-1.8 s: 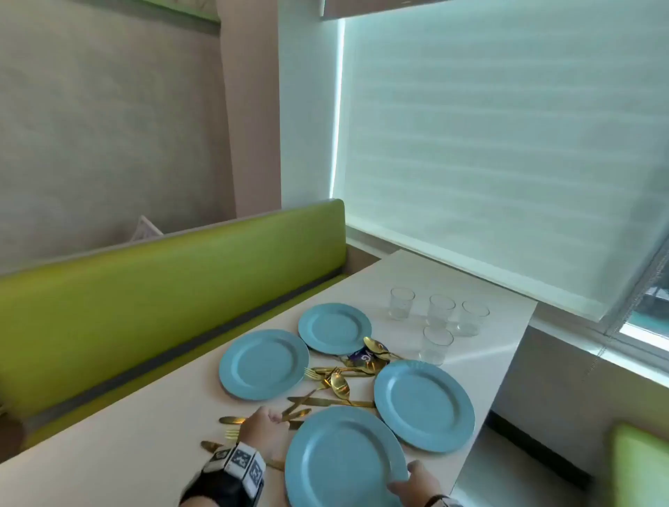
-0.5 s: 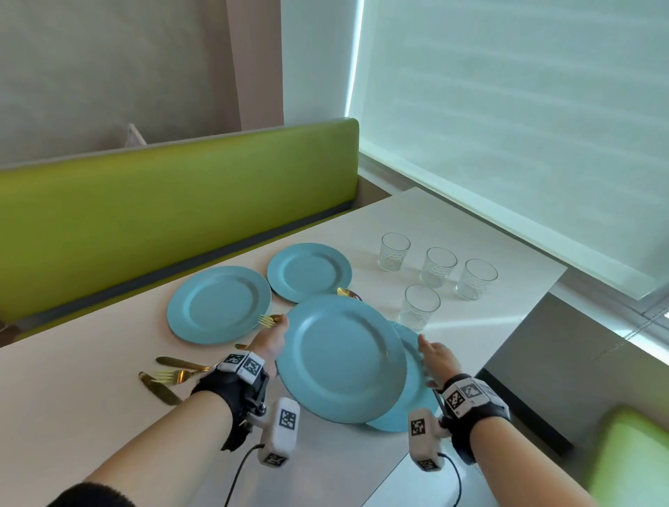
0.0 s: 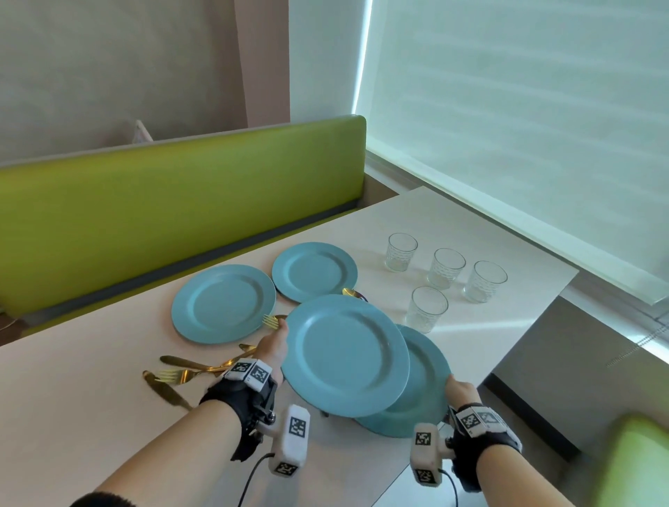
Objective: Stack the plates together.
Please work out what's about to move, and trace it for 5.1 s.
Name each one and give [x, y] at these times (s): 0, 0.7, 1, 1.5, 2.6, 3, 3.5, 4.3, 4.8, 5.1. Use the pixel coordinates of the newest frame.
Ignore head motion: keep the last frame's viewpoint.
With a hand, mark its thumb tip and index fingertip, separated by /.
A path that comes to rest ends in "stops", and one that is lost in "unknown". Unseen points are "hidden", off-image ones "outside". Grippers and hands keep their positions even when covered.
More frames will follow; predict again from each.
light blue plate: [346, 355] [351, 360] [327, 343] [293, 298] [251, 277] [246, 288] [223, 295] [243, 287] [251, 297] [222, 334]
light blue plate: [408, 385] [352, 385] [310, 353] hidden hidden hidden hidden hidden hidden hidden
light blue plate: [223, 303] [223, 303] [223, 303] [213, 306] [188, 284] [240, 281] hidden hidden hidden hidden
light blue plate: [314, 272] [314, 272] [314, 272] [314, 272] [314, 272] [314, 272] [318, 275] [313, 257] [274, 284] [193, 340]
left hand: [286, 314]/[296, 332] [264, 318]/[277, 324] [233, 313]/[244, 311] [186, 308]/[170, 319] [143, 275]/[159, 289] [164, 264]/[182, 276] [150, 277]/[156, 287] [167, 264]/[178, 275] [148, 278]/[169, 285] [99, 331]/[112, 333]
right hand: [446, 377]/[447, 396] [420, 361]/[401, 377] [381, 340]/[368, 345] [327, 257]/[321, 271] [291, 234]/[282, 247] [292, 252]/[284, 260] [348, 269]/[353, 277] [344, 243]/[340, 258] [300, 272]/[293, 277] [257, 314]/[255, 317]

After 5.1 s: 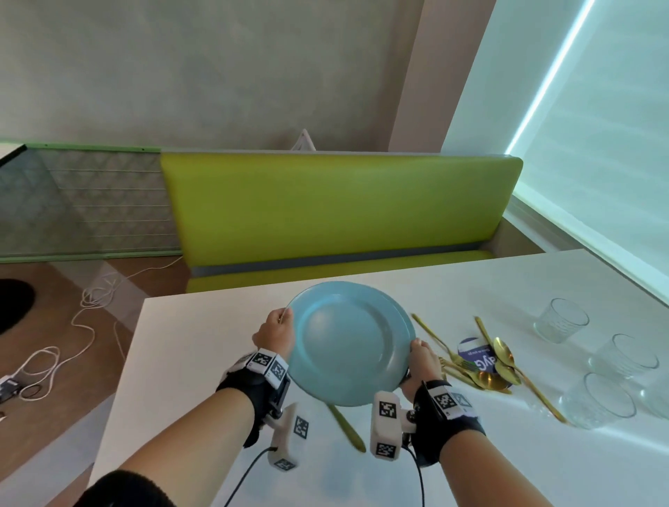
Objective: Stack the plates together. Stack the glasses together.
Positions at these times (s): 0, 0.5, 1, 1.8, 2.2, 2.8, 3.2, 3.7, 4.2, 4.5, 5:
light blue plate: [348, 342] [254, 387] [231, 384] [214, 346] [214, 343] [207, 337] stops
clear drinking glass: [597, 400] [597, 400] [597, 400] [597, 400] [597, 400] [597, 400] [597, 400] [589, 405] [560, 346] [526, 327] [470, 297]
left hand: [286, 311]/[288, 314] [193, 364]/[192, 366] [168, 358]/[162, 369] [148, 315]/[151, 335] [151, 310]/[138, 330] [311, 304]/[304, 297] [421, 315]/[411, 307] [496, 339]/[481, 329] [590, 368]/[552, 345] [561, 339]/[517, 320] [501, 299]/[464, 293]
right hand: [411, 342]/[402, 342] [305, 366]/[292, 379] [271, 373]/[266, 383] [243, 324]/[259, 330] [244, 320]/[268, 327] [423, 362]/[419, 370] [568, 423]/[577, 437] [564, 415]/[598, 409] [553, 365]/[558, 353] [537, 364]/[567, 330] [539, 324]/[576, 326]

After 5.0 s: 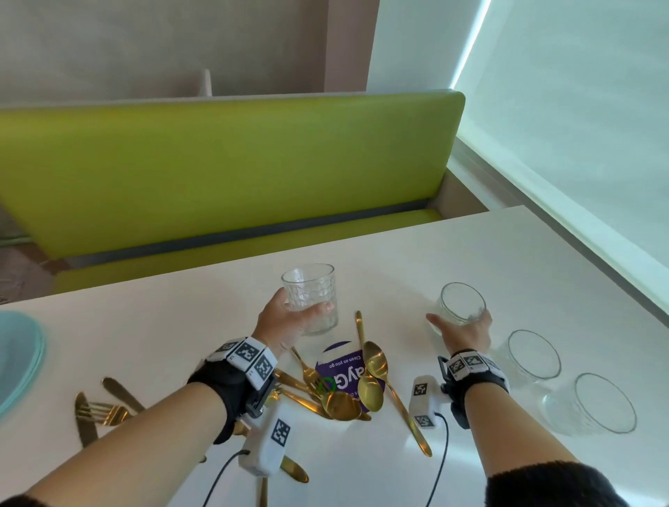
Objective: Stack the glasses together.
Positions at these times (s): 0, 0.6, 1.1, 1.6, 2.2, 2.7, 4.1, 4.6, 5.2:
clear drinking glass: [310, 298] [221, 339] outside outside outside outside hidden hidden hidden
clear drinking glass: [459, 308] [389, 316] [63, 493] outside outside outside hidden hidden hidden
left hand: [337, 303]/[313, 289] [243, 349]/[234, 321] outside outside outside outside [365, 357]/[350, 319] [511, 388]/[481, 333] [521, 396]/[499, 345]
right hand: [431, 315]/[481, 312] [362, 337]/[402, 314] outside/[100, 465] outside outside outside [502, 464]/[541, 449] [569, 449]/[621, 448] [547, 408]/[597, 413]

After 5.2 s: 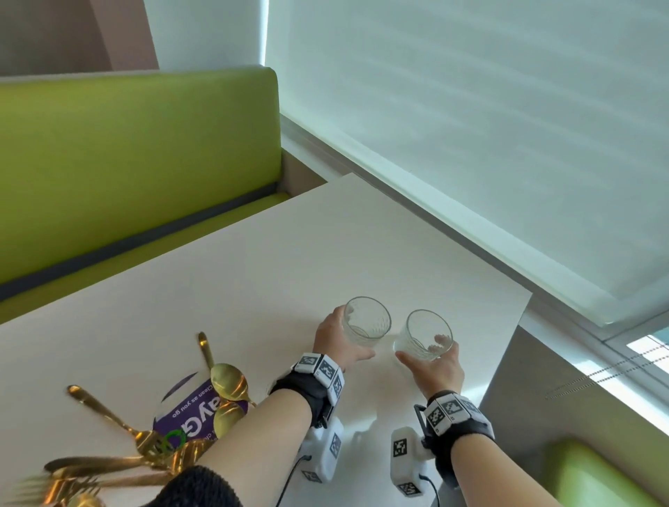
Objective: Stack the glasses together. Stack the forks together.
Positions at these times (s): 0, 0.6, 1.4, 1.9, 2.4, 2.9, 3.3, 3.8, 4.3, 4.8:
clear drinking glass: [365, 323] [118, 480] hidden hidden hidden hidden hidden hidden hidden hidden
clear drinking glass: [423, 338] [267, 467] hidden hidden hidden hidden hidden hidden hidden hidden
gold fork: [101, 477] [101, 477] [101, 477] [101, 477] [101, 477] [101, 477] [101, 477] [101, 477] [101, 477] outside
left hand: [374, 354]/[350, 313] outside/[120, 428] unknown
right hand: [398, 353]/[433, 340] [237, 479]/[301, 433] unknown

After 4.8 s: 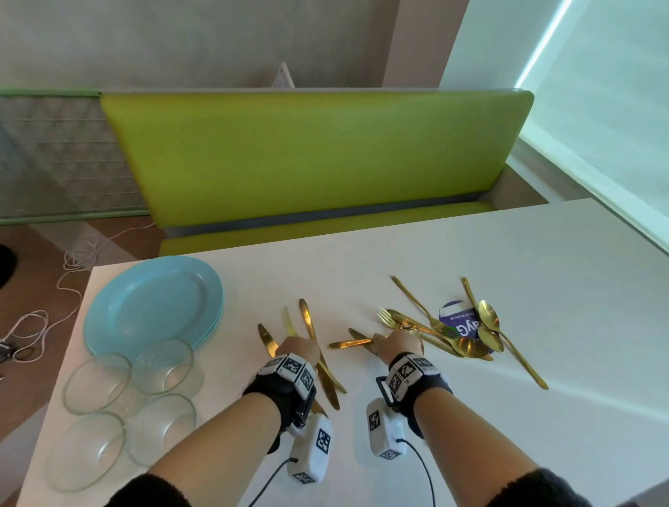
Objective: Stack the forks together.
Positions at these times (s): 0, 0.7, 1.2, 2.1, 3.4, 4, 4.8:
gold fork: [303, 347] [307, 320] [339, 326] [339, 317] [346, 313] [354, 319] [332, 301]
gold fork: [396, 336] [367, 342] [347, 327] [339, 317] hidden hidden hidden
gold fork: [416, 330] [416, 330] [417, 330] [419, 329] [361, 310] [354, 318] [332, 300]
left hand: [309, 341]/[307, 349] [310, 312]/[315, 317] [340, 324]/[347, 325] [337, 320]/[349, 315] [348, 314]/[358, 313] [356, 312]/[365, 318] [336, 295]/[341, 296]
right hand: [380, 330]/[392, 345] [371, 337]/[372, 348] [342, 324]/[349, 334] [442, 339]/[431, 332] [356, 320]/[363, 320] [354, 327]/[359, 323] [427, 303]/[426, 308]

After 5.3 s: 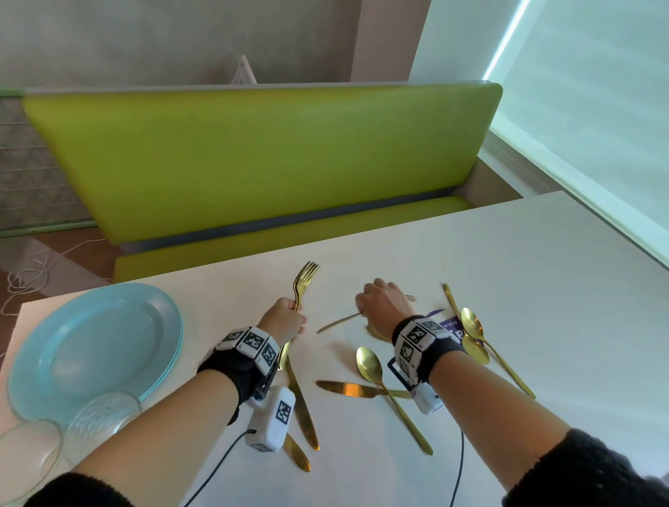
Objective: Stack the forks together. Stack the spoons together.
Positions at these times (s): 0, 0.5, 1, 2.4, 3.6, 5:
gold fork: [295, 312] [325, 364] [337, 365] [325, 337] [360, 341] [386, 327]
gold fork: [363, 313] [337, 343] [342, 365] [326, 339] hidden hidden
gold spoon: [439, 359] [439, 359] [439, 359] [371, 344] [372, 340] [397, 328]
gold spoon: [492, 349] [492, 349] [492, 349] [492, 349] [487, 344] [401, 324]
left hand: [297, 315]/[302, 305] [340, 377]/[343, 366] [341, 379]/[350, 369] [334, 349]/[335, 334] [368, 361]/[372, 341] [393, 324]/[401, 330]
right hand: [367, 304]/[359, 303] [329, 339]/[323, 337] [351, 378]/[342, 369] [383, 362]/[380, 357] [470, 332]/[461, 322] [398, 326]/[406, 333]

